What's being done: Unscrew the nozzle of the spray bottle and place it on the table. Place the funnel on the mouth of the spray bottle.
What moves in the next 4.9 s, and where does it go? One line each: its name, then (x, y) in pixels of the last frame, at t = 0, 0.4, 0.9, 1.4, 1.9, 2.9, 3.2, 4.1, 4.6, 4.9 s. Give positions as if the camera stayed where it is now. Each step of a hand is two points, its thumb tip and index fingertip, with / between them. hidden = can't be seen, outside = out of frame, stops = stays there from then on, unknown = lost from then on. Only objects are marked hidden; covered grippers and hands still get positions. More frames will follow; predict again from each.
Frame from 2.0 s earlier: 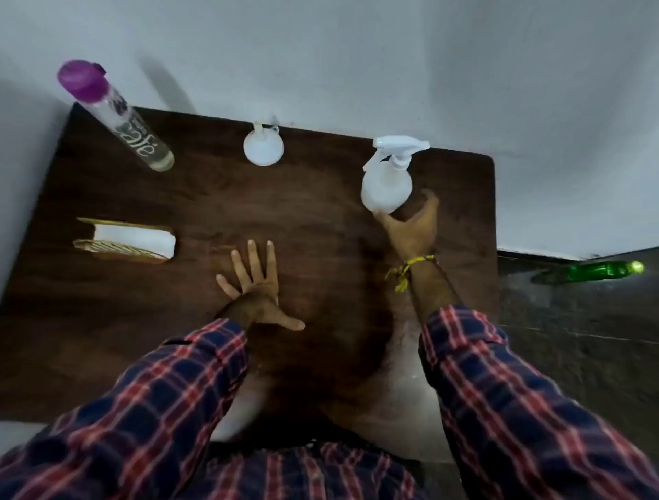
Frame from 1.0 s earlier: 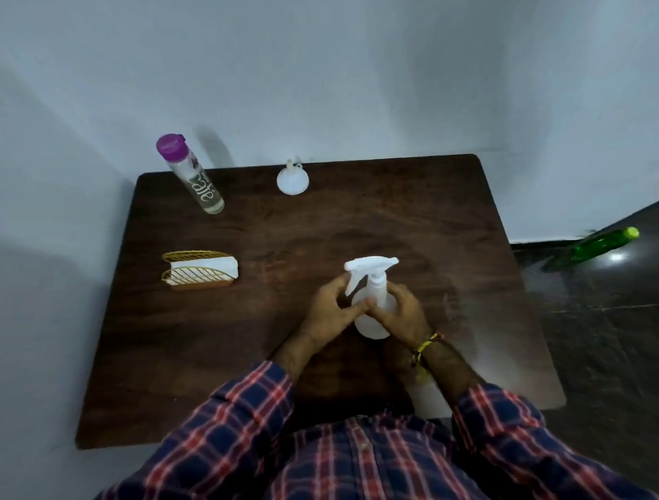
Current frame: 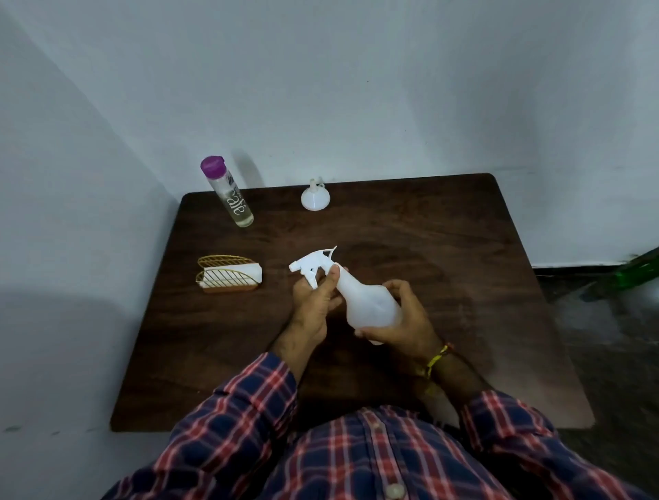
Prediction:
white spray bottle body: (369, 305) (367, 311) (373, 318) (367, 304) (359, 324) (385, 320) (388, 321) (378, 293) (372, 290) (372, 292)
white spray nozzle with tube: (313, 263) (310, 260) (319, 256) (313, 261) (307, 257) (216, 229) (204, 244) (270, 295) (286, 293) (274, 293)
left hand: (337, 269)/(339, 265) (335, 269)/(336, 265) (341, 269)/(342, 261) (339, 268)/(331, 261) (332, 267)/(330, 262) (245, 223)/(252, 228) (231, 236)/(240, 244) (271, 312)/(255, 298) (280, 319)/(266, 289) (308, 298)/(306, 275)
right hand: (357, 333)/(377, 288) (357, 325)/(372, 283) (361, 318)/(368, 288) (349, 337)/(372, 275) (345, 331)/(354, 286) (373, 345)/(389, 295) (376, 344)/(393, 296) (370, 316)/(398, 278) (367, 317)/(395, 272) (386, 304)/(405, 266)

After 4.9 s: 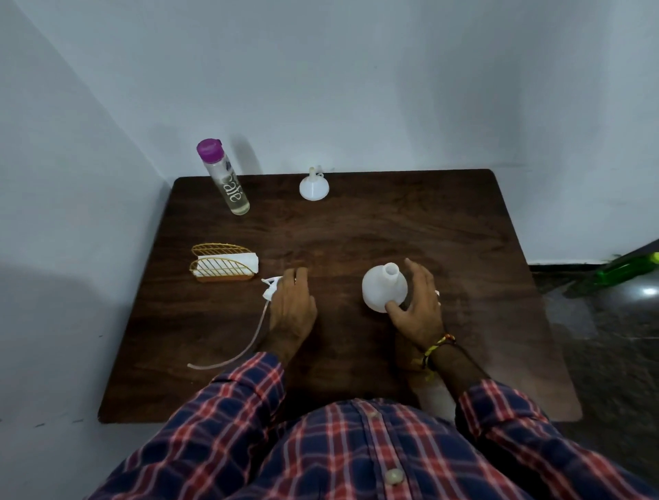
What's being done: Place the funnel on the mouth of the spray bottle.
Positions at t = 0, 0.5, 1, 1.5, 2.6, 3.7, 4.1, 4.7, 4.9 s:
white spray bottle body: (384, 288) (384, 288) (384, 288) (384, 288) (384, 288) (390, 296) stops
white plastic funnel: (314, 187) (314, 187) (314, 187) (308, 195) (404, 236) (402, 245) (413, 247) (386, 263) (390, 265)
left hand: (307, 292)/(305, 269) (305, 260)/(286, 239) (295, 270)/(283, 232) (296, 270)/(284, 233) (395, 311)/(369, 253) (391, 295)/(380, 269) (390, 296)/(380, 270) (389, 297)/(377, 279) (391, 300)/(381, 274)
right hand: (387, 301)/(407, 262) (330, 227)/(345, 204) (301, 207)/(324, 199) (304, 183)/(309, 185) (406, 230)/(406, 235) (408, 242)/(414, 230) (418, 248)/(423, 247) (395, 257)/(399, 245) (397, 249)/(411, 236)

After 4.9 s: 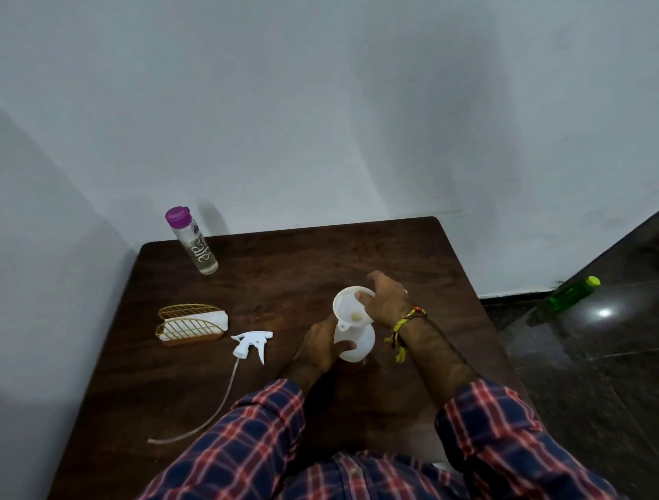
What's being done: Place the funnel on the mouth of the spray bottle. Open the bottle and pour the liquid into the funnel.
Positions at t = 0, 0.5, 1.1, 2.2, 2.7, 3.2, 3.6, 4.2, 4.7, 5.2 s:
clear bottle with lettering: (197, 248) (197, 248) (197, 248) (223, 272) (260, 305) (254, 300) (267, 301) (279, 304) (268, 317) (275, 316)
purple bottle cap: (178, 216) (178, 216) (178, 216) (201, 221) (215, 232) (208, 218) (231, 216) (230, 237) (221, 264) (182, 222)
left hand: (358, 341)/(346, 317) (228, 339)/(221, 339) (224, 370)/(159, 357) (183, 322)/(151, 316) (263, 229)/(262, 224) (255, 211)/(252, 198) (278, 201)/(269, 192) (274, 242)/(268, 212) (257, 291)/(266, 245) (238, 203)/(207, 213)
right hand: (357, 292)/(369, 279) (265, 285)/(272, 266) (190, 273)/(213, 259) (197, 276)/(216, 251) (228, 308)/(238, 273) (215, 310)/(224, 280) (228, 308)/(258, 272) (247, 308)/(260, 279) (240, 327)/(254, 288) (246, 334)/(269, 301)

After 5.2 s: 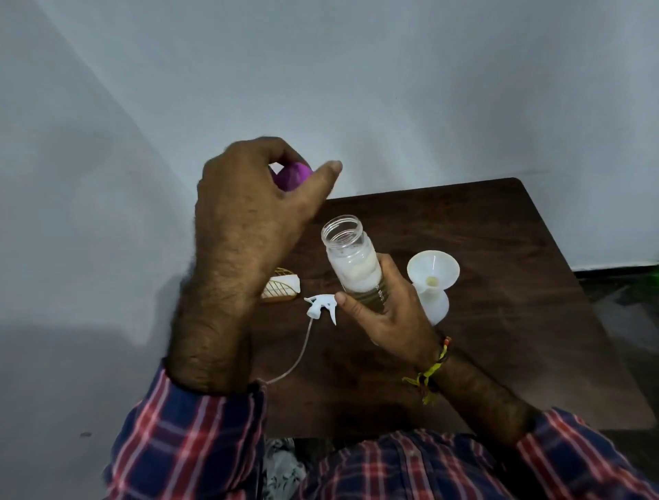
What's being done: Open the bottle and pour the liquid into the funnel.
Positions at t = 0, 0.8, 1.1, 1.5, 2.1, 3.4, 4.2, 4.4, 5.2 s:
clear bottle with lettering: (361, 276) (467, 280) (501, 282) (518, 277) (500, 283) (516, 279) stops
purple bottle cap: (293, 176) (349, 334) stops
left hand: (345, 155)/(308, 169) (365, 348)/(350, 323) (384, 346)/(356, 312) (470, 289)/(417, 241) (470, 292)/(430, 249) (464, 296)/(430, 252) stops
right hand: (336, 292)/(355, 261) (440, 286)/(463, 261) (475, 286)/(501, 264) (491, 286)/(515, 257) (479, 298)/(493, 258) (502, 297)/(498, 255) stops

